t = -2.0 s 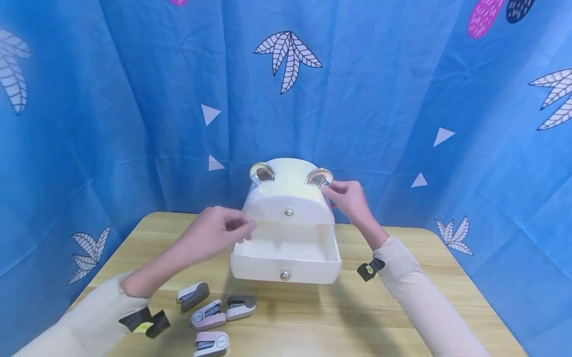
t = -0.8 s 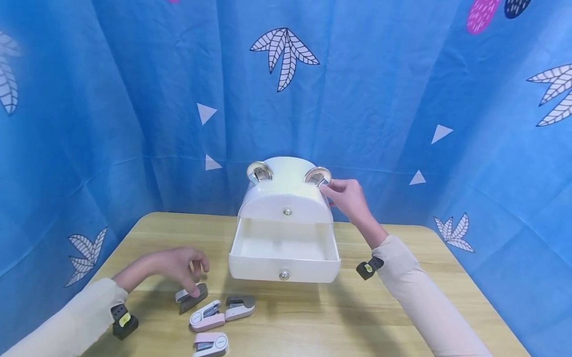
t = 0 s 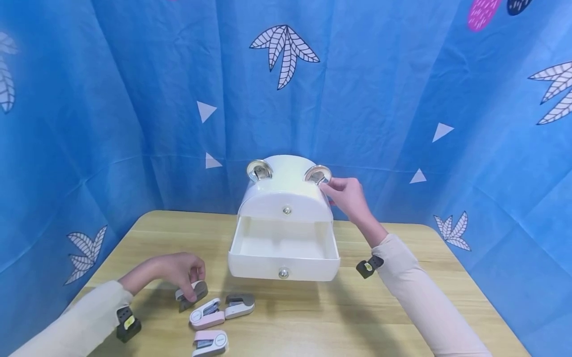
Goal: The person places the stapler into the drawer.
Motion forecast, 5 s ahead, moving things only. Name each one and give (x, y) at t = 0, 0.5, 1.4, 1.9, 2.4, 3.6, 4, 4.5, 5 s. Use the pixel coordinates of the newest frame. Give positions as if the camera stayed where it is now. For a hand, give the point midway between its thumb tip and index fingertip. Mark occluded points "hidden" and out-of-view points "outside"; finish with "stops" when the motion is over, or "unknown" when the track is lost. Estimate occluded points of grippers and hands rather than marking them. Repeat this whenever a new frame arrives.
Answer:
gray and white mini stapler: (191, 295) (194, 285) (204, 239) (241, 224) (262, 229) (263, 240) stops
left hand: (191, 292) (189, 285) (202, 241) (239, 224) (261, 232) (258, 241) (267, 236) (259, 224) (219, 231)

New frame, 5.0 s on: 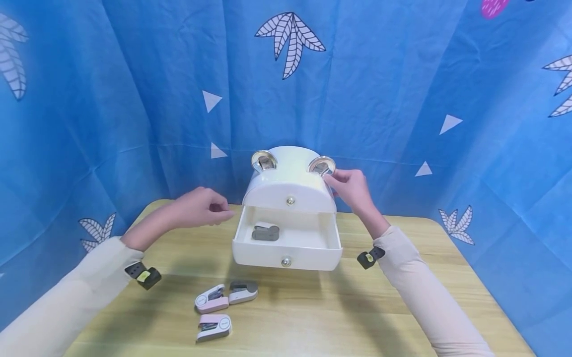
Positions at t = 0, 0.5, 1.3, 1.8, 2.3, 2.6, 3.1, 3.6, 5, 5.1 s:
pink and white mini stapler: (212, 299) (212, 299) (212, 300) (210, 297) (209, 296) (204, 291) (195, 268) (201, 232) (291, 224) (296, 226)
left hand: (224, 221) (217, 260) (217, 299) (214, 296) (213, 297) (207, 294) (199, 270) (207, 236) (298, 228) (303, 230)

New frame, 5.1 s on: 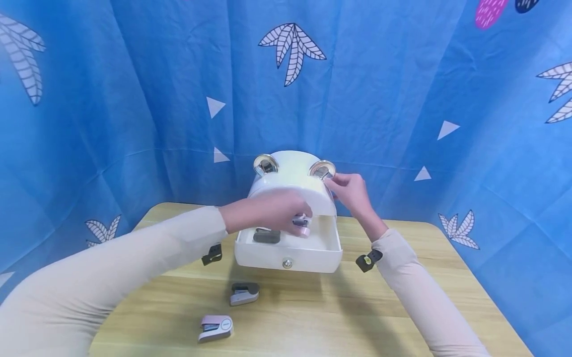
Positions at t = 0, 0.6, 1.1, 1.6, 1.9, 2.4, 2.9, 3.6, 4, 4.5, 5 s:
pink and white mini stapler: (296, 226) (302, 229) (301, 238) (301, 237) (303, 231) stops
left hand: (302, 231) (306, 235) (305, 238) (302, 234) (299, 226) (297, 213) (288, 212) (282, 284) (288, 275) (289, 272) (291, 270)

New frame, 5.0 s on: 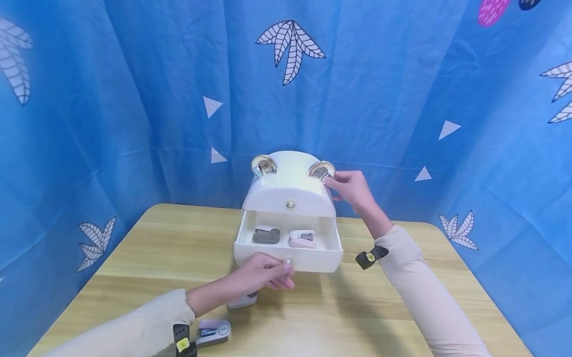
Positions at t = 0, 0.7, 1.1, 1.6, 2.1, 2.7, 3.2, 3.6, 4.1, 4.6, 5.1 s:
white rectangular drawer with gold knob: (288, 250) (289, 240) (289, 232) (289, 227) stops
left hand: (289, 273) (290, 257) (289, 245) (287, 238) (288, 235) (288, 235) (286, 245) (282, 256) (285, 255) (283, 258) (284, 273)

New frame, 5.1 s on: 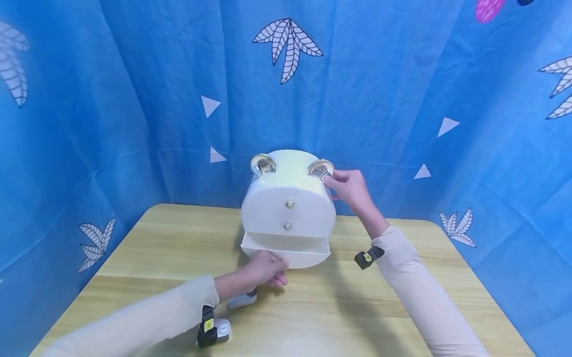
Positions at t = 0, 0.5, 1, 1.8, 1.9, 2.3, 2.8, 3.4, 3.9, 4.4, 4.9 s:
gray and white mini stapler: (242, 298) (242, 298) (242, 298) (242, 298) (237, 299) (237, 294) (216, 263) (262, 252) (263, 259) (268, 260) (281, 265)
white curved drawer with gold knob: (286, 253) (286, 269) (288, 277) stops
left hand: (285, 270) (286, 295) (279, 310) (239, 297) (237, 302) (231, 300) (207, 271) (252, 259) (250, 264) (255, 263) (268, 254)

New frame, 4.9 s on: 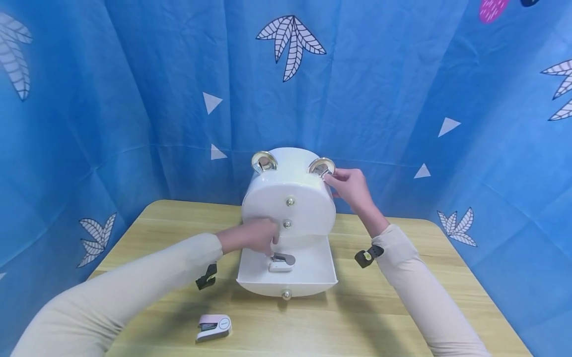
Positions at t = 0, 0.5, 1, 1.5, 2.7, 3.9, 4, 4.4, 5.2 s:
pink, white and gray mini stapler: (214, 327) (214, 327) (214, 327) (214, 327) (198, 306) (251, 245) (253, 245) (256, 251) (260, 260)
left hand: (268, 252) (262, 252) (226, 267) (217, 316) (197, 306) (251, 246) (252, 246) (256, 251) (259, 259)

